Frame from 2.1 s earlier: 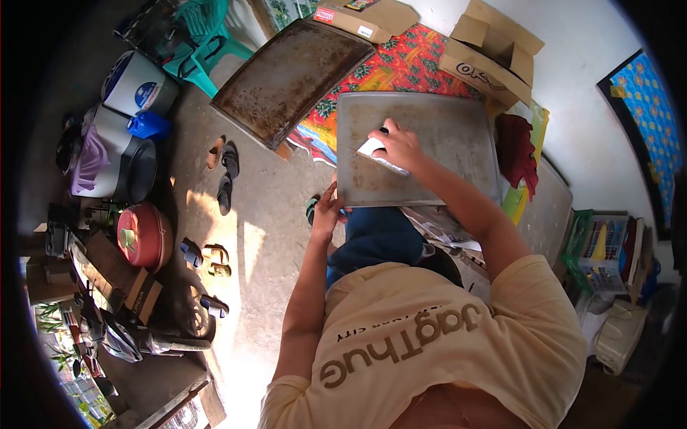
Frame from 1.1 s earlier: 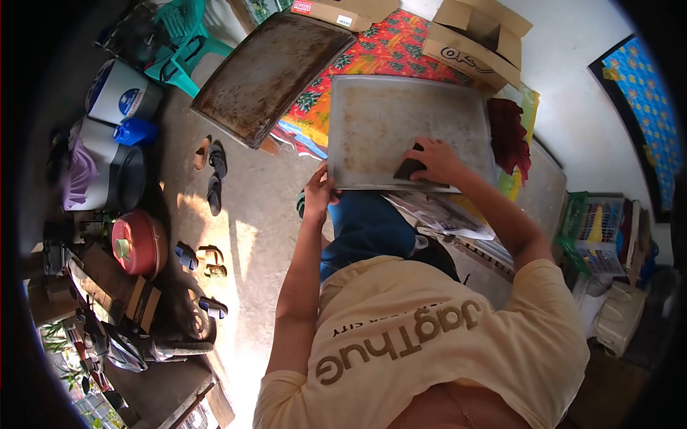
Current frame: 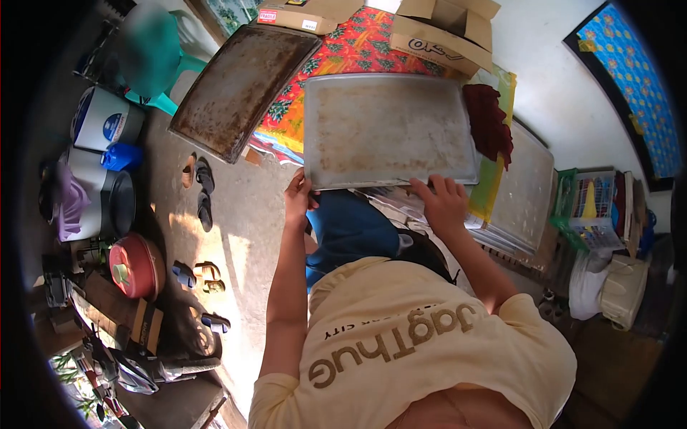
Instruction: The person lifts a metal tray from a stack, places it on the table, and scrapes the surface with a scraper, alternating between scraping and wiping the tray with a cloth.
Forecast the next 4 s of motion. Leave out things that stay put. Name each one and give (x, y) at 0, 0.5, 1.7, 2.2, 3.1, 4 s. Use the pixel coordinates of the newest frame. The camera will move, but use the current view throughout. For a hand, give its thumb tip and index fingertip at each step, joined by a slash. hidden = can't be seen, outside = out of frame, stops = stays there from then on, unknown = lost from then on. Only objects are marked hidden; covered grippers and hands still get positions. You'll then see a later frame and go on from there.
dark metal scraper: (429, 188) (452, 149) (298, 135) (302, 133) (297, 136) (303, 136)
left hand: (309, 179)/(307, 170) (308, 179)/(307, 172) (306, 144)/(304, 155) (312, 143)/(296, 142) (306, 147)/(297, 141) (313, 149)/(298, 139)
right hand: (425, 196)/(418, 186) (457, 134)/(465, 127) (447, 147)/(461, 138) (443, 147)/(451, 137) stops

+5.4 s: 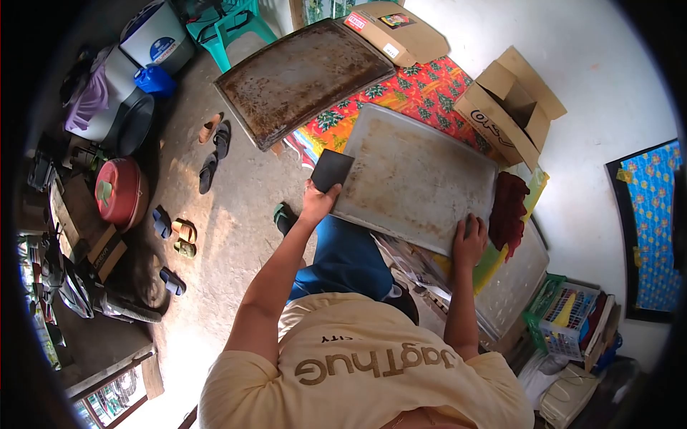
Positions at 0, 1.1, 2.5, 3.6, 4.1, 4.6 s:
dark metal scraper: (331, 171) (349, 131) (358, 128) (400, 210) (393, 204) (390, 202)
left hand: (340, 187)/(334, 173) (360, 147)/(349, 164) (369, 146)/(356, 162) (387, 214)/(376, 210) (379, 213)/(375, 209) (374, 213)/(368, 210)

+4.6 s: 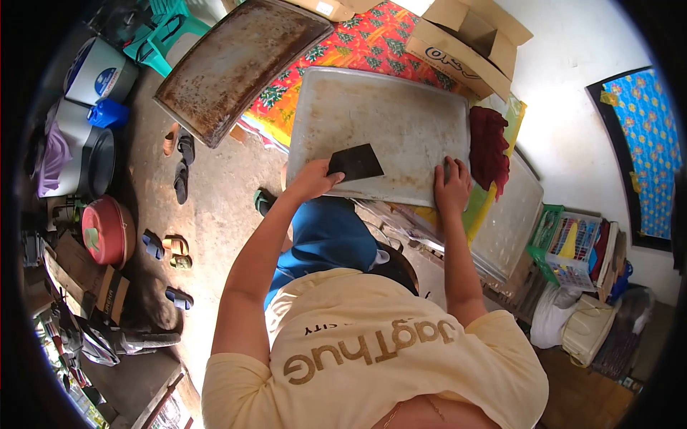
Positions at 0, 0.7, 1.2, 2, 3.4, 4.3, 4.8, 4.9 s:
dark metal scraper: (355, 163) (377, 171) (381, 167) (383, 167) (383, 164) (387, 166) (388, 165) (389, 173)
left hand: (340, 179)/(334, 177) (362, 179)/(357, 175) (369, 181)/(366, 175) (373, 180)/(365, 175) stops

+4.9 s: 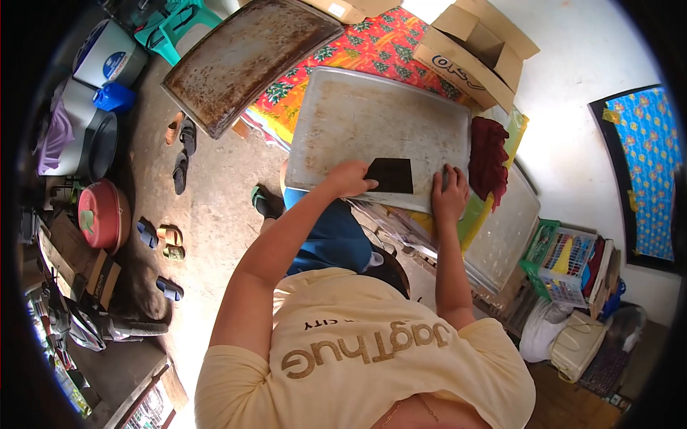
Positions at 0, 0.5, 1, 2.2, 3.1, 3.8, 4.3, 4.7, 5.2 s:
dark metal scraper: (389, 176) (390, 173) (392, 175) (372, 175) (377, 169) (382, 177) (381, 171) (365, 161) (361, 172)
left hand: (376, 183)/(369, 177) (378, 186)/(372, 178) (380, 186)/(373, 180) (359, 187)/(355, 182) (365, 185)/(358, 178) (368, 185)/(362, 179) (369, 186)/(363, 179) (354, 175)/(344, 172) (347, 183)/(338, 180)

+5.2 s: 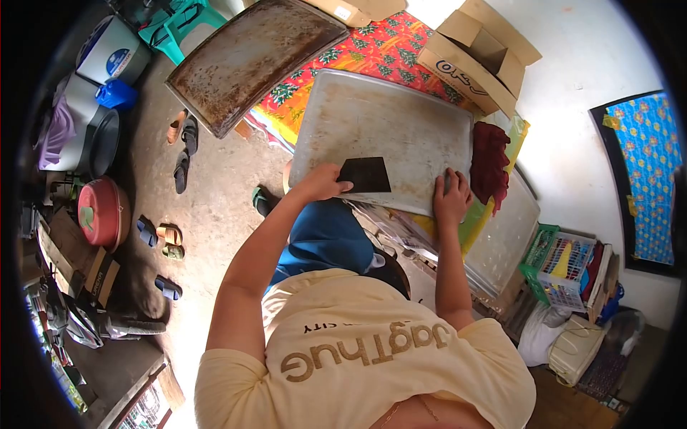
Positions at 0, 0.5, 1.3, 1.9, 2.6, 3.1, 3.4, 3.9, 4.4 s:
dark metal scraper: (364, 175) (362, 169) (360, 168) (364, 174) (369, 171) (371, 172) (374, 179) (378, 181) (369, 162)
left hand: (350, 185)/(341, 182) (350, 184)/(342, 181) (346, 183)/(337, 180) (351, 183)/(340, 180) (355, 184)/(350, 178) (358, 184)/(353, 177) (359, 187)/(353, 179) (365, 189)/(357, 183) (357, 176)/(347, 172)

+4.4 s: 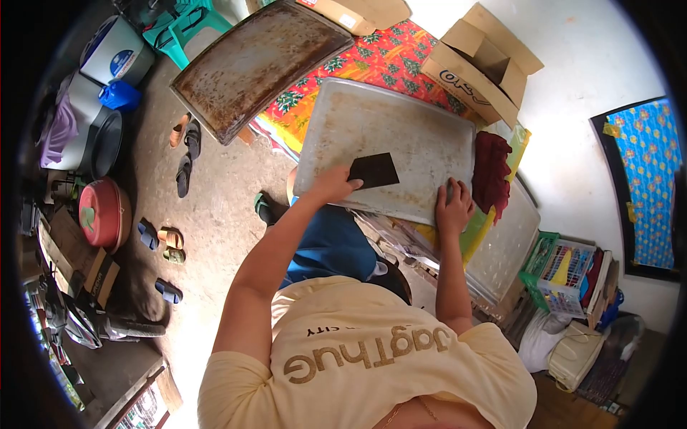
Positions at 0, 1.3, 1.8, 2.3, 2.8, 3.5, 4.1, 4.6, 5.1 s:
dark metal scraper: (372, 172) (385, 187) (388, 186) (390, 189) (392, 189) (370, 184) (380, 189) (389, 190) (395, 194)
left hand: (361, 185)/(351, 181) (371, 198)/(359, 193) (374, 198)/(359, 192) (377, 198)/(363, 193) (378, 197)/(367, 190) (353, 194)/(343, 188) (361, 198)/(356, 191) (372, 199)/(365, 192) (377, 203)/(369, 196)

